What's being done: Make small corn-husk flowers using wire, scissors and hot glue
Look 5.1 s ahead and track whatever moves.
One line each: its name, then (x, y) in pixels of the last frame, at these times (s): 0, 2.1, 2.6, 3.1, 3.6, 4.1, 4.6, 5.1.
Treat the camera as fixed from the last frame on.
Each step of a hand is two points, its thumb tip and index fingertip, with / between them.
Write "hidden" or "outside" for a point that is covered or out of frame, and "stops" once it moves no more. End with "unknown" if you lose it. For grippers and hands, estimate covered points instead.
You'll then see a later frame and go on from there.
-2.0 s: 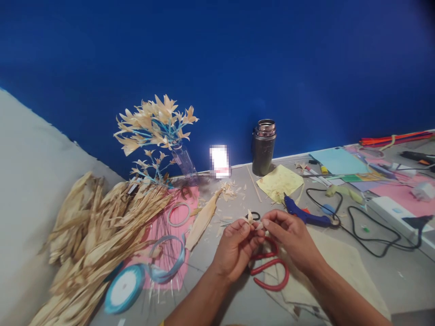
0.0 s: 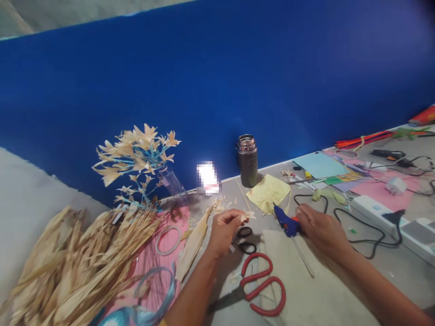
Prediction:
small corn-husk flower: (249, 216) (265, 203) (267, 203) (267, 204) (266, 204) (262, 200) (271, 226) (262, 228)
blue hot glue gun: (290, 224) (294, 213) (299, 214) (299, 215) (293, 215) (294, 216) (288, 217) (288, 217)
left hand: (246, 216)/(246, 219) (262, 202)/(261, 204) (262, 202)/(261, 204) (261, 201)/(262, 204) (262, 201)/(262, 205) (261, 200)/(260, 203) (271, 229)/(268, 231) (264, 236)/(263, 239)
right hand: (301, 217)/(296, 220) (292, 223)/(293, 228) (295, 223)/(294, 227) (295, 224)/(296, 230) (291, 224)/(294, 229) (303, 220)/(294, 212) (276, 232)/(275, 231) (276, 234)/(280, 241)

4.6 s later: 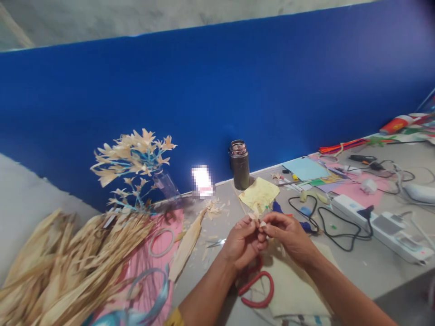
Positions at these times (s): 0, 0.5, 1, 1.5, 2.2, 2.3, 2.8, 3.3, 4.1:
small corn-husk flower: (259, 221) (251, 223) (252, 235) (255, 234) (252, 232) (248, 227) (253, 237) (254, 238) (260, 243)
left hand: (258, 223)/(257, 227) (252, 230)/(252, 234) (249, 230)/(250, 240) (253, 231)/(254, 245) (251, 231)/(251, 242) (247, 230)/(248, 241) (250, 237)/(253, 249) (250, 240)/(255, 248) (254, 244)/(260, 249)
right hand: (262, 226)/(262, 226) (262, 227)/(266, 234) (259, 231)/(261, 236) (261, 231)/(262, 236) (259, 230)/(260, 232) (261, 231)/(262, 233) (259, 240)/(260, 247) (260, 242)/(259, 246) (267, 244)/(264, 248)

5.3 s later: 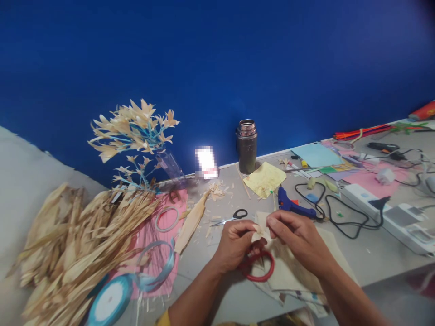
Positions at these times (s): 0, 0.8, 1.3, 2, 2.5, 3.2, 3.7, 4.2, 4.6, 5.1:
small corn-husk flower: (261, 232) (230, 217) (225, 214) (226, 215) (227, 214) (227, 216) (225, 215) (225, 214) (207, 205) (219, 213)
left hand: (265, 231)/(263, 243) (232, 219)/(234, 227) (224, 215)/(227, 223) (225, 214)/(228, 224) (224, 214)/(229, 218) (228, 216)/(231, 222) (225, 216)/(228, 219) (228, 217)/(229, 221) (212, 211)/(212, 215) (222, 217)/(222, 220)
right hand: (269, 220)/(270, 236) (240, 213)/(244, 221) (229, 214)/(227, 216) (229, 218)/(229, 222) (234, 208)/(235, 214) (231, 212)/(237, 222) (230, 209)/(235, 217) (229, 210)/(232, 213) (232, 207)/(239, 223) (223, 219)/(226, 219)

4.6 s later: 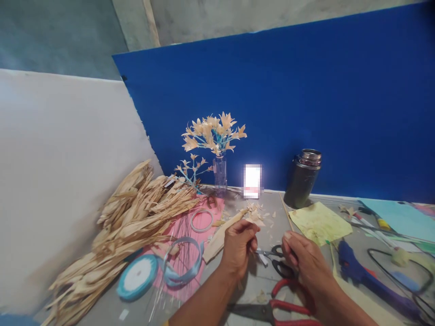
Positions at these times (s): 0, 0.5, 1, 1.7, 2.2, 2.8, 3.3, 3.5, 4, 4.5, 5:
small corn-husk flower: (254, 218) (265, 233) (270, 236) (269, 238) (267, 237) (253, 220) (159, 214) (197, 220) (246, 249) (258, 247) (258, 246)
left hand: (261, 226)/(256, 232) (273, 237)/(266, 243) (278, 242)/(271, 252) (277, 239)/(273, 254) (279, 239)/(270, 249) (263, 225)/(254, 234) (183, 211)/(176, 212) (209, 225)/(204, 229) (248, 252)/(247, 260) (256, 251)/(258, 259) (270, 250)/(262, 264)
right hand: (281, 232)/(285, 256) (271, 241)/(268, 244) (275, 240)/(275, 253) (275, 239)/(281, 254) (271, 242)/(276, 254) (273, 240)/(278, 254) (276, 236)/(272, 237) (280, 234)/(281, 247) (272, 241)/(272, 231) (268, 245)/(269, 253) (266, 246)/(269, 262)

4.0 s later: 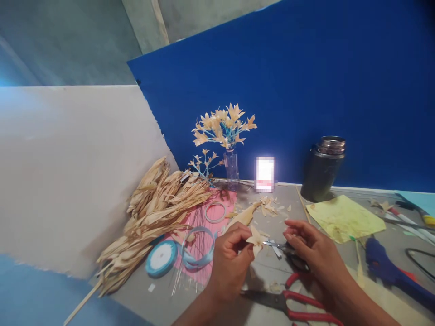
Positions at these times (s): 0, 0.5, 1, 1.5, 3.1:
small corn-husk flower: (256, 238) (269, 237) (271, 236) (273, 234) (163, 202)
left hand: (258, 242)/(257, 249) (266, 241)/(269, 249) (283, 242)/(274, 255) (279, 238)/(273, 246) (168, 202)/(162, 205)
right hand: (285, 234)/(286, 223) (280, 237)/(282, 245) (278, 237)/(281, 253) (275, 236)/(279, 252) unknown

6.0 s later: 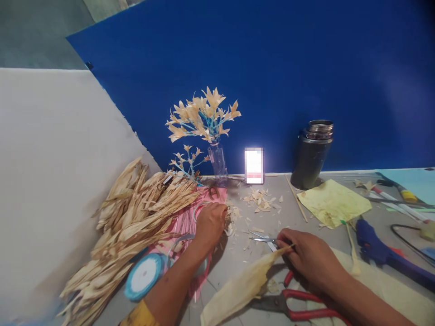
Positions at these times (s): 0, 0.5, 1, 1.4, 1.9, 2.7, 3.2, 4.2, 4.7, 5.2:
broad flat corn husk piece: (238, 290) (236, 304) (255, 279) (275, 261) (266, 244) (240, 223) (200, 217) stops
thin corn husk strip: (353, 250) (353, 250) (353, 250) (353, 250) (353, 250) (355, 252) (340, 215) (271, 247) (320, 247) (370, 301)
left hand: (224, 213)/(229, 213) (274, 279)/(269, 271) (258, 223)/(249, 230) (270, 233)/(264, 244) (264, 236)/(258, 243) (253, 228)/(246, 224) (202, 203)/(198, 200) (277, 240)/(274, 248) (283, 245)/(280, 247) (286, 249)/(283, 254)
right hand: (283, 243)/(282, 250) (279, 240)/(280, 250) (262, 274)/(263, 277) (271, 240)/(275, 252) (270, 245)/(277, 255) (350, 266)/(340, 259) (363, 217)/(357, 221) (269, 250)/(276, 253) (332, 255)/(344, 278) outside

